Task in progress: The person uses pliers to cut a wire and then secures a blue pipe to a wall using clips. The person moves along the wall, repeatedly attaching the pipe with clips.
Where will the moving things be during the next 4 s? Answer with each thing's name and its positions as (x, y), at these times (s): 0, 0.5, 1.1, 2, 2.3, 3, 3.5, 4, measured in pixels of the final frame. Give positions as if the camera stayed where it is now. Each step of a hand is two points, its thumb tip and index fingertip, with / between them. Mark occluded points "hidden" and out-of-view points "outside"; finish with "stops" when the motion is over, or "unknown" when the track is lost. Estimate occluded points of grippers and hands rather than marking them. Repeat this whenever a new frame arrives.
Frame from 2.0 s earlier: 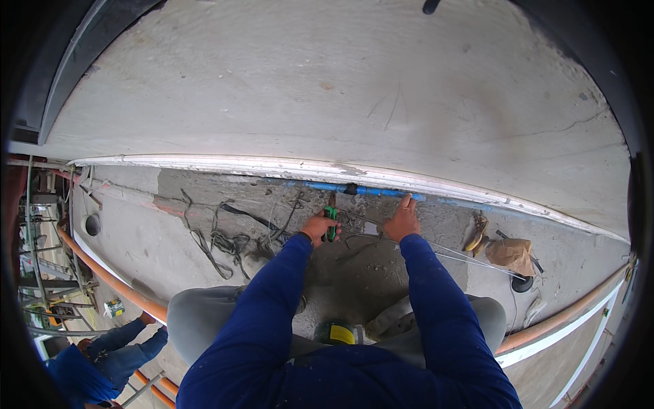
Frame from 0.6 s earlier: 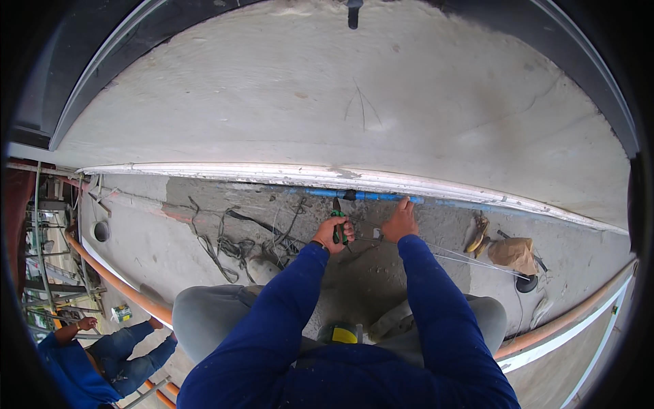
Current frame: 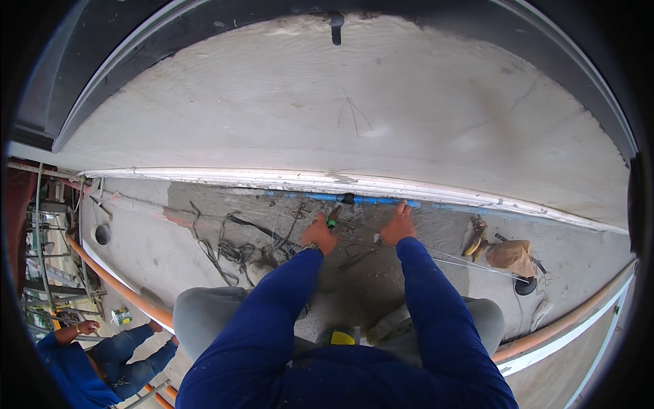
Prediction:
left hand: (331, 234)/(320, 221) (328, 233)/(324, 230) (336, 227)/(335, 230) (335, 222)/(332, 227) (333, 220)/(326, 226) (333, 220)/(334, 223) (304, 212)/(302, 194) (338, 223)/(336, 222)

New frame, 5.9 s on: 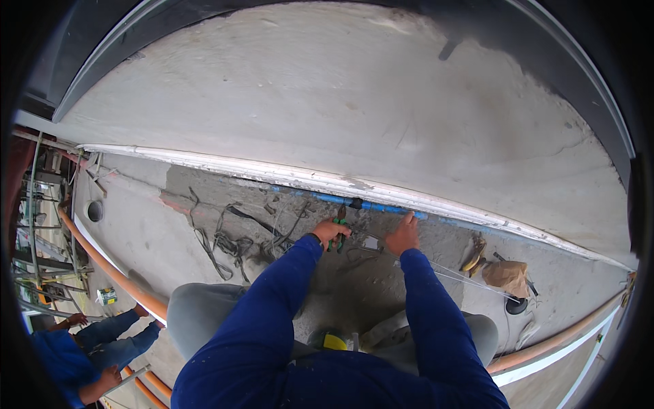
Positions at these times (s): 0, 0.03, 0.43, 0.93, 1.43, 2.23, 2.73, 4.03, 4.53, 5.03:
green-handled pliers: (340, 223) (340, 223) (339, 219) (342, 222) (340, 221) (330, 215) (325, 211) (321, 208) (311, 214) (331, 220)
left hand: (347, 229)/(340, 224) (348, 230)/(341, 225) (347, 226)/(343, 221) (350, 227)/(347, 220) (347, 227)/(349, 217) (321, 209)/(327, 194) (325, 223)/(320, 203) (321, 219)/(321, 207) (309, 226)/(307, 211) (336, 227)/(327, 212)

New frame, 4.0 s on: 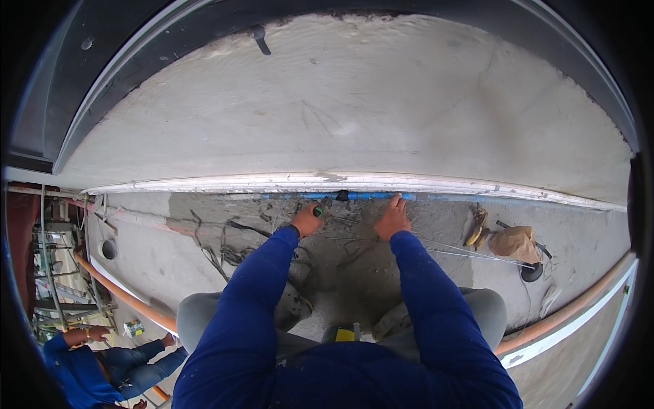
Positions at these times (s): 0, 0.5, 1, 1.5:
green-handled pliers: (318, 211) (310, 218) (330, 221) (340, 218)
left hand: (319, 222)/(318, 210) (310, 230)/(306, 216) (335, 227)/(326, 214) (340, 223)/(347, 215)

